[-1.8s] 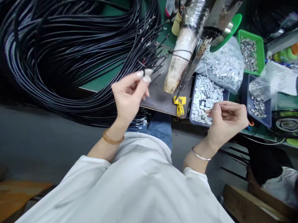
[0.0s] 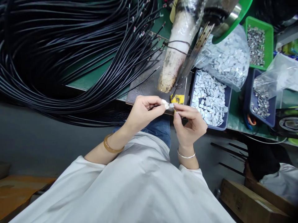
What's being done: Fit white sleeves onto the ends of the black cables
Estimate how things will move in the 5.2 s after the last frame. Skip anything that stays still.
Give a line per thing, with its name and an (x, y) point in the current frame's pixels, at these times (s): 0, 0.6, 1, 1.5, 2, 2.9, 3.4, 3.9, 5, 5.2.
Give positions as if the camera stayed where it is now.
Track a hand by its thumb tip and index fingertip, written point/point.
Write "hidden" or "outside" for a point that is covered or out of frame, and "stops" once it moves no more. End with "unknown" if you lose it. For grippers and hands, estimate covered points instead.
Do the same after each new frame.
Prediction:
black cable: (155, 106) (158, 102) (158, 102) (158, 103) (158, 104) (154, 104) (155, 104) (145, 108) hidden hidden
small white sleeve: (171, 106) (173, 102) (174, 100) (174, 100) (174, 102) (173, 100) (173, 101) hidden hidden hidden
small white sleeve: hidden hidden hidden hidden hidden hidden hidden hidden (176, 112) (171, 108)
left hand: (169, 108)/(167, 112) (167, 104)/(169, 106) (167, 102)/(169, 105) (167, 103)/(169, 106) (167, 105)/(167, 108) (168, 101)/(168, 108) (165, 104)/(161, 114) (155, 111)/(157, 110) (168, 114)/(163, 114) (174, 115)/(169, 118)
right hand: (174, 114)/(176, 114) (174, 112)/(174, 113) (174, 110)/(175, 110) (174, 108)/(174, 108) (174, 109)/(175, 109) (173, 107)/(173, 107) (172, 108)/(173, 109) unknown

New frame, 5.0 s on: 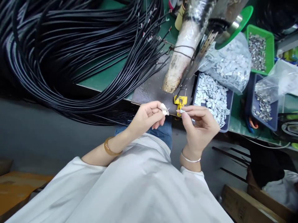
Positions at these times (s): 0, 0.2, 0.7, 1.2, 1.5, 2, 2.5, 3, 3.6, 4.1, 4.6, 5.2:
black cable: (159, 111) (160, 112) (160, 114) (159, 109) (159, 107) (160, 105) (159, 112) (159, 112) (160, 112) (159, 109) (161, 102) (161, 104)
small white sleeve: (180, 111) (173, 108) (170, 110) (176, 109) (175, 106) (177, 105) (182, 110) (181, 113) (179, 116) (177, 111) (178, 103) (177, 104)
left hand: (172, 114)/(166, 114) (178, 115)/(173, 117) (179, 121)/(172, 125) (173, 111)/(172, 112) (174, 107)/(173, 109) (172, 105)/(174, 107) (173, 109)/(172, 111) (173, 112)/(173, 113) (176, 112)/(174, 113) (174, 110)/(174, 113) (173, 101)/(173, 106) (172, 102)/(172, 107)
right hand: (184, 112)/(185, 116) (178, 111)/(176, 112) (176, 114)/(175, 115) (179, 115)/(180, 115) (178, 112)/(181, 112) (176, 112)/(179, 111) (186, 109)/(188, 111) (184, 111)/(187, 114) (180, 115)/(184, 117) (180, 111)/(181, 112) (177, 108)/(179, 107) (178, 108)/(179, 108)

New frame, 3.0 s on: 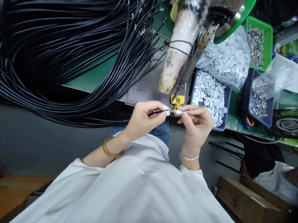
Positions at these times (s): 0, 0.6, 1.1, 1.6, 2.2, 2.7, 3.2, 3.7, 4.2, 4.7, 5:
black cable: (156, 113) (156, 112) (156, 110) (158, 102) (157, 104) (158, 107) (158, 106) (157, 108) (158, 110) (156, 116) hidden
small white sleeve: (178, 112) (176, 115) (174, 110) (176, 102) (174, 103) (176, 107) (176, 104) (175, 108) (177, 104) (176, 110) hidden
bundle of black cables: (74, 57) (74, 57) (74, 57) (74, 57) (74, 57) (74, 57) (74, 57) (74, 57) (74, 57) (74, 57) (49, 54)
left hand: (170, 114)/(170, 114) (173, 114)/(171, 115) (171, 112)/(171, 114) (170, 102)/(170, 108) (169, 103)/(169, 109) (169, 105)/(171, 109) (169, 106)/(170, 109) (168, 107)/(169, 111) (154, 107)/(154, 102) (136, 80)/(123, 56) (114, 105)/(111, 94)
right hand: (181, 112)/(185, 115) (177, 117)/(181, 120) (177, 113)/(178, 114) (174, 109)/(176, 109) (175, 109)/(176, 109) (193, 112)/(195, 111) (175, 108)/(177, 110) (179, 111)/(181, 113) (209, 107)/(211, 108) (202, 102)/(204, 105) (203, 103)/(204, 106)

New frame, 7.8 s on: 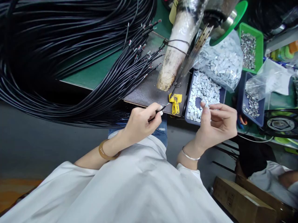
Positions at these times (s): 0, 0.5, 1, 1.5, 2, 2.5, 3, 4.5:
black cable: (158, 111) (157, 110) (155, 111) (155, 114) (157, 114) (154, 107) (155, 102) (154, 102)
small white sleeve: (203, 102) (172, 105) (170, 105) (168, 109) (170, 104) (170, 107) (173, 99) (173, 99)
left hand: (158, 113)/(162, 114) (173, 113)/(170, 115) (171, 112)/(168, 117) (172, 119)/(168, 123) (168, 114)/(167, 118) (170, 109)/(168, 111) (170, 102)/(168, 106) (166, 102)/(168, 104)
right hand: (206, 106)/(206, 112) (174, 110)/(173, 109) (173, 110)/(172, 110) (170, 115)/(170, 116) (172, 112)/(170, 113) (177, 119)/(175, 114) (171, 110)/(172, 113) (171, 110)/(172, 111)

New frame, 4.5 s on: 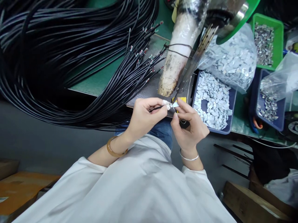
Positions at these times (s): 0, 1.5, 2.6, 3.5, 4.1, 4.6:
black cable: hidden hidden hidden (143, 120) (151, 137) (154, 118)
small white sleeve: hidden hidden hidden hidden (212, 111) (185, 111)
left hand: (169, 108)/(171, 109) (169, 106)/(170, 113) (160, 126)/(162, 125) (160, 124)/(158, 124) (164, 132)/(162, 135) (169, 115)/(167, 116)

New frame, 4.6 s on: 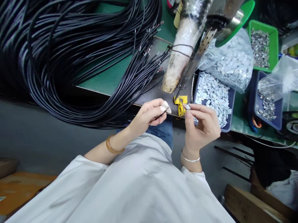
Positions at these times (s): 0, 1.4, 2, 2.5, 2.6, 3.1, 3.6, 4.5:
black cable: (157, 113) (159, 109) (160, 104) (160, 104) (160, 105) (160, 104) (160, 103) (156, 106)
small white sleeve: (187, 107) (179, 107) (178, 101) (179, 100) (177, 102) (177, 102) (177, 100) (174, 106)
left hand: (172, 110)/(169, 112) (176, 111)/(173, 112) (174, 104)/(175, 105) (171, 103)/(173, 106) (171, 103)/(173, 108) (171, 104)/(171, 109) (171, 103)/(172, 107) (169, 107)/(170, 108)
right hand: (188, 112)/(186, 112) (181, 116)/(182, 115) (176, 110)/(177, 114) (175, 110)/(175, 112) (176, 110)/(177, 112) (176, 110)/(177, 112) (174, 108)/(175, 109) (176, 107)/(177, 111)

